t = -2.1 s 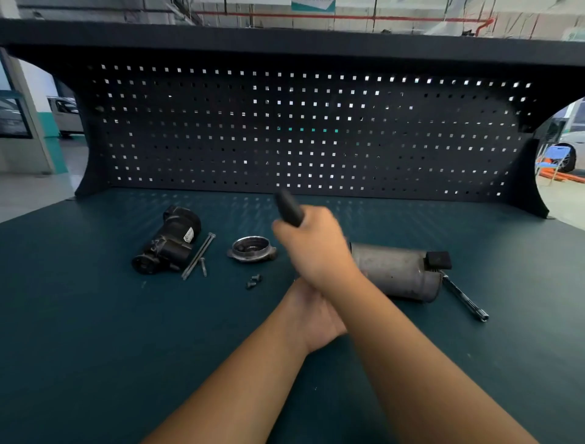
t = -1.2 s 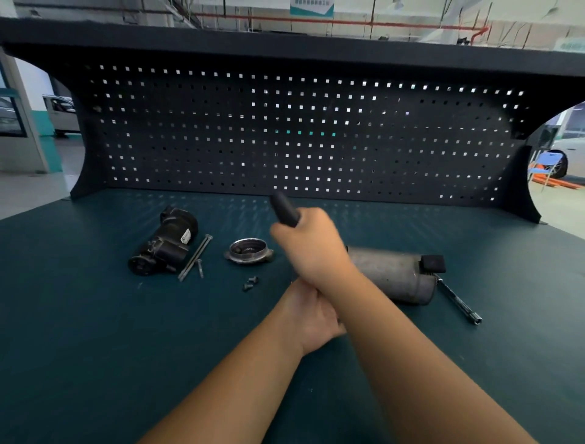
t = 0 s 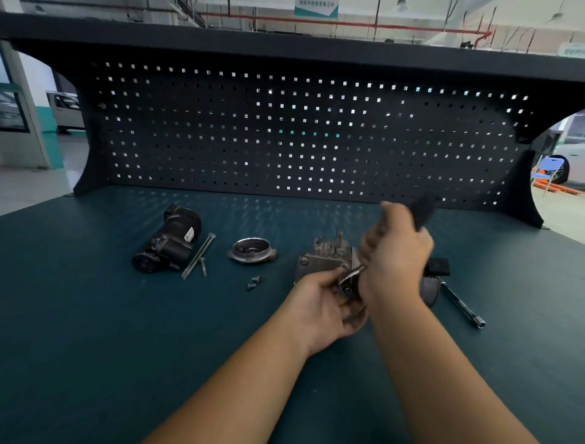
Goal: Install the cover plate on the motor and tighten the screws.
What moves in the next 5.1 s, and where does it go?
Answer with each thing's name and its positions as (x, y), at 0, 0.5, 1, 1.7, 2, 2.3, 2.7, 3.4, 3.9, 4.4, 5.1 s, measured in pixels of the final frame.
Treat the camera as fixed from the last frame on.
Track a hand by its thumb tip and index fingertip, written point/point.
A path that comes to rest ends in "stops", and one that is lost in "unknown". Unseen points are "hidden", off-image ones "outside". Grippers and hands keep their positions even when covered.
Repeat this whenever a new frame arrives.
ratchet wrench with black handle: (391, 243) (310, 227) (406, 255) (383, 238) (384, 241) (291, 239) (402, 248) (338, 219) (395, 240) (415, 275) (454, 273)
left hand: (348, 275)/(358, 280) (341, 274)/(355, 278) (347, 272)/(364, 277) (348, 271)/(360, 280) (347, 275)/(364, 280) (339, 267)/(344, 272) (348, 272)/(363, 277) (345, 284)/(348, 282) (348, 273)/(360, 278) (281, 247)/(288, 263) (258, 283)/(255, 277)
right hand: (380, 207)/(394, 227) (288, 219)/(303, 232) (401, 219)/(406, 243) (370, 200)/(384, 223) (368, 203)/(380, 225) (269, 234)/(282, 247) (393, 211)/(402, 238) (307, 197)/(328, 219) (380, 201)/(394, 230) (384, 255)/(404, 279) (431, 234)/(450, 269)

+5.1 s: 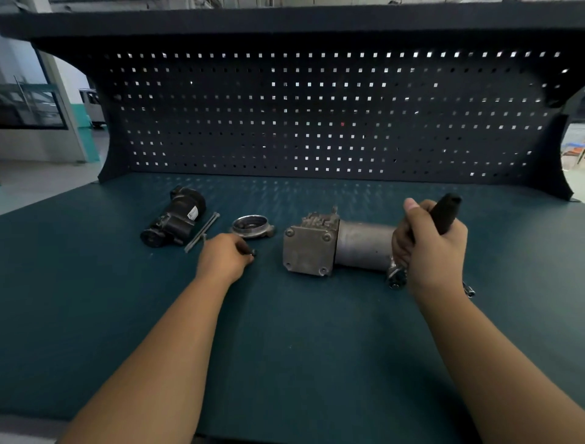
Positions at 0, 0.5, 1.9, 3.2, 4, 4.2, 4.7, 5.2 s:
ratchet wrench with black handle: (425, 238) (423, 239) (396, 249) (307, 241) (311, 242) (328, 253) (318, 249) (261, 224)
left hand: (253, 256)/(250, 251) (277, 277)/(275, 274) (287, 264)/(286, 276) (288, 270)/(290, 273) (287, 266)/(290, 269) (286, 265)/(289, 271) (287, 266)/(290, 271) (280, 259)/(284, 268)
right hand: (405, 201)/(421, 234) (406, 201)/(418, 236) (381, 211)/(393, 238) (299, 207)/(303, 230) (304, 209)/(310, 236) (335, 216)/(330, 242) (314, 212)/(313, 237) (239, 204)/(240, 232)

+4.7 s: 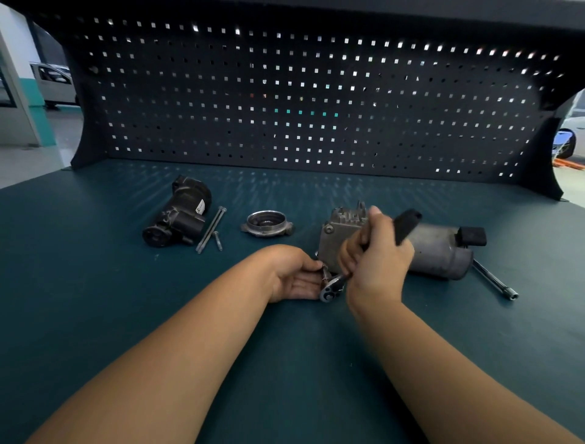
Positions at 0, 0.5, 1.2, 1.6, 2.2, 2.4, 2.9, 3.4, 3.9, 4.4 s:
ratchet wrench with black handle: (373, 252) (310, 223) (376, 251) (384, 266) (317, 222) (367, 245) (381, 286) (318, 232) (383, 261) (350, 246)
left hand: (320, 269)/(326, 275) (314, 261)/(330, 273) (325, 273)/(328, 275) (325, 276)/(331, 279) (307, 262)/(316, 269) (326, 272)/(329, 273) (327, 277)/(335, 294) (313, 273)/(332, 285) (328, 274)/(333, 288) (320, 276)/(331, 286)
right hand: (365, 210)/(369, 239) (280, 199)/(290, 233) (374, 215)/(376, 237) (394, 235)/(390, 246) (281, 193)/(301, 218) (372, 195)/(374, 230) (411, 264)/(406, 270) (297, 223)/(309, 225) (389, 247)/(389, 249) (339, 220)/(351, 224)

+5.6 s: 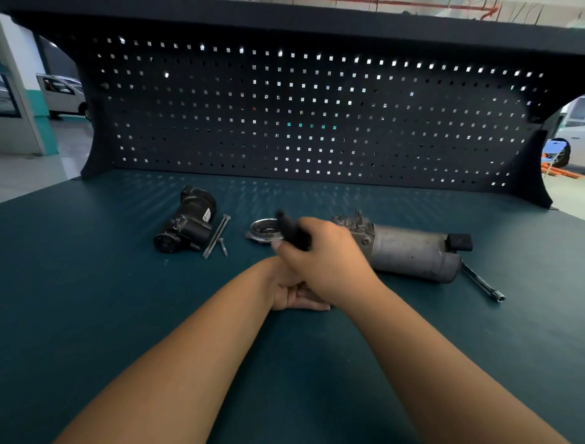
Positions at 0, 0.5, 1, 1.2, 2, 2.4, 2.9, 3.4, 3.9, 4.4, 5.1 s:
ratchet wrench with black handle: (300, 244) (374, 290) (277, 243) (358, 250) (307, 240) (379, 290) (292, 241) (383, 303) (321, 242) (375, 265) (349, 257)
left hand: (308, 257)/(330, 272) (322, 281)/(330, 289) (314, 268)/(328, 270) (323, 276)/(331, 284) (314, 269)/(327, 275) (320, 280)/(330, 295) (295, 252)/(313, 258) (322, 279)/(329, 287) (315, 282)/(327, 288) stops
right hand: (272, 235)/(293, 244) (396, 276)/(391, 274) (254, 227)/(273, 220) (361, 212)/(360, 227) (285, 221)/(297, 222) (395, 277)/(397, 280) (268, 230)/(288, 231) (394, 289)/(396, 311) (297, 207)/(318, 211) (389, 235)/(392, 249) (338, 232)/(353, 246)

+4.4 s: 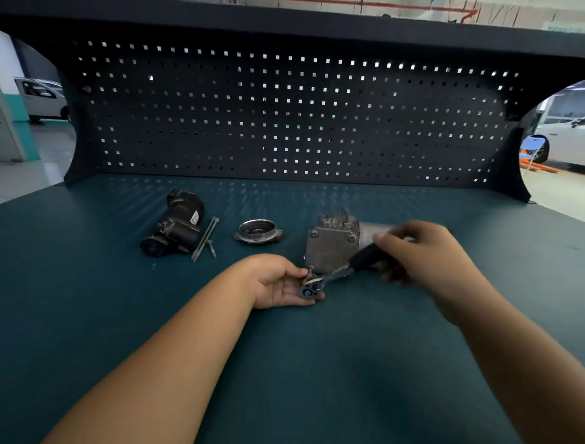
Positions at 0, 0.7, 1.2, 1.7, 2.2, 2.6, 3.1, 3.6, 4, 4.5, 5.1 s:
ratchet wrench with black handle: (360, 261) (334, 254) (288, 243) (367, 284) (366, 296) (366, 275) (275, 255) (360, 266) (364, 306) (315, 242) (341, 245)
left hand: (306, 277)/(316, 283) (305, 280)/(314, 285) (303, 279)/(313, 280) (300, 277)/(311, 281) (307, 277)/(320, 294) (306, 282)/(316, 293) (306, 280)/(316, 289) stops
right hand: (373, 231)/(376, 245) (322, 230)/(337, 243) (264, 223)/(282, 224) (372, 289)/(370, 283) (371, 298)/(371, 299) (370, 272)/(368, 254) (246, 223)/(211, 206) (368, 258)/(376, 249) (368, 314)/(380, 304) (301, 229)/(311, 211) (339, 230)/(357, 208)

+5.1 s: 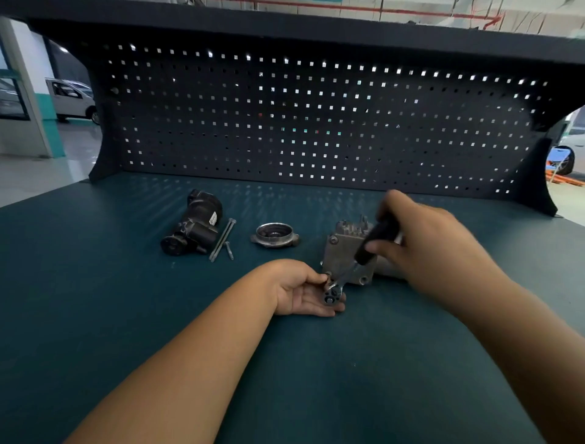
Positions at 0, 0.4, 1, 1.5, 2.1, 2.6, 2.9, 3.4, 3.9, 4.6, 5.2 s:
ratchet wrench with black handle: (364, 254) (377, 319) (320, 248) (381, 266) (364, 258) (296, 261) (299, 262) (308, 257) (379, 274) (369, 268) (317, 252)
left hand: (326, 282)/(335, 293) (323, 285)/(333, 290) (314, 288)/(333, 292) (327, 285)/(335, 288) (324, 286)/(334, 292) (325, 283)/(334, 284) (317, 282)/(333, 286) (319, 287)/(338, 285) (324, 285)/(333, 291) (325, 284)/(334, 293) (315, 284)/(328, 288)
right hand: (362, 238)/(381, 217) (383, 322)/(414, 331) (304, 214)/(312, 202) (408, 243)/(408, 266) (372, 238)/(372, 235) (321, 263)/(329, 268) (303, 274)/(307, 272) (307, 277)/(315, 276) (361, 260)/(353, 285) (340, 267)/(348, 288) (306, 269)/(314, 275)

